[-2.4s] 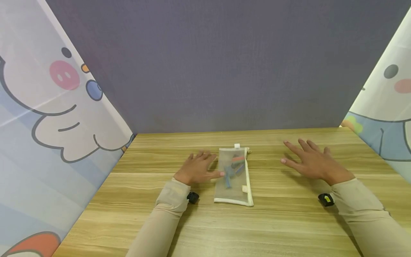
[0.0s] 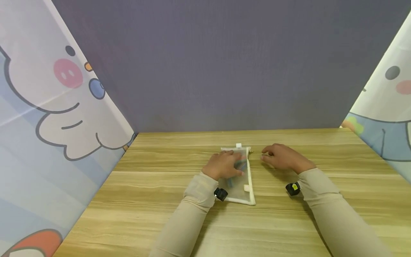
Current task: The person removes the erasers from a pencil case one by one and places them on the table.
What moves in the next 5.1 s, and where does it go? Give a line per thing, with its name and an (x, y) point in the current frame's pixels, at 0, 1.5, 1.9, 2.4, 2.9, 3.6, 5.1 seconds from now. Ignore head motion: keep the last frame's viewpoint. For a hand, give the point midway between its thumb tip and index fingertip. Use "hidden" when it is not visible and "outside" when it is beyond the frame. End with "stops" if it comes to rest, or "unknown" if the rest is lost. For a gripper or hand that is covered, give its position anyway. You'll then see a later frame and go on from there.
right hand: (263, 157) (250, 157) (251, 159) (250, 160) (251, 163) (249, 163) (255, 174)

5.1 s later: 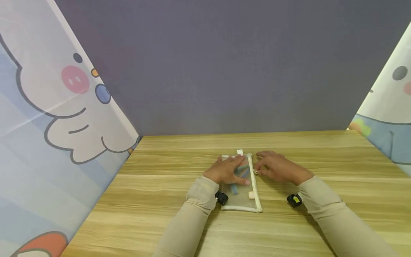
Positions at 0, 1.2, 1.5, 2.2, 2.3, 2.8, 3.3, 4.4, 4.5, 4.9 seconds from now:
right hand: (259, 177) (264, 189) (265, 193) (265, 198) (265, 198) (266, 199) (266, 205) (265, 206) (265, 206) (262, 196)

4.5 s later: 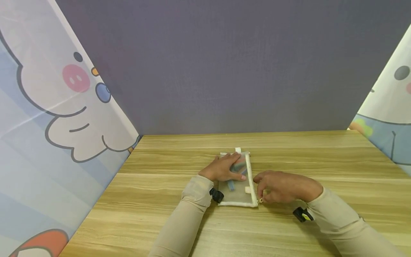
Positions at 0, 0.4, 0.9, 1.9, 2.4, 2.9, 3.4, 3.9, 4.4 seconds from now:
left hand: (245, 167) (246, 167) (250, 166) (261, 169) (262, 170) (259, 169) (259, 168) (257, 168) (250, 164)
right hand: (264, 205) (261, 195) (257, 182) stops

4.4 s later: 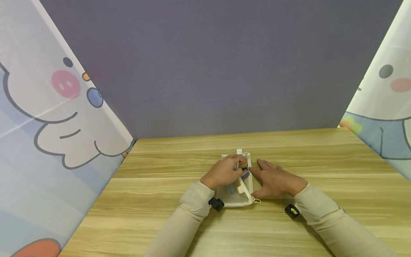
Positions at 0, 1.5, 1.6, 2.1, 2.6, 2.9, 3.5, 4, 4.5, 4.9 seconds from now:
left hand: (244, 164) (233, 166) (233, 166) (234, 169) (234, 171) (234, 172) unknown
right hand: (251, 184) (252, 183) (252, 183) (251, 184) (251, 184) (251, 184) (251, 184) (251, 181) (251, 179) (250, 176)

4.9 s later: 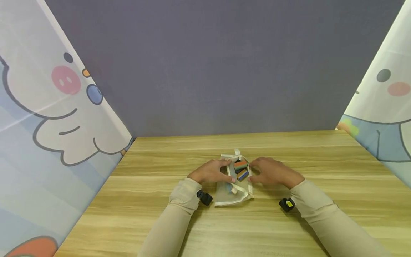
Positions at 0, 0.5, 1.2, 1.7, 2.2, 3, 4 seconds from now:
right hand: (250, 176) (248, 173) (244, 164) (243, 169) stops

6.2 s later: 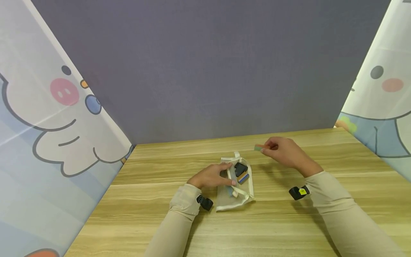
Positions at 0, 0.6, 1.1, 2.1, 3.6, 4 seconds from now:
orange and green eraser: (260, 148) (266, 147) (270, 147) (277, 155) (278, 160) (278, 160)
right hand: (264, 152) (270, 150) (274, 150) (281, 155) (282, 161) (283, 160)

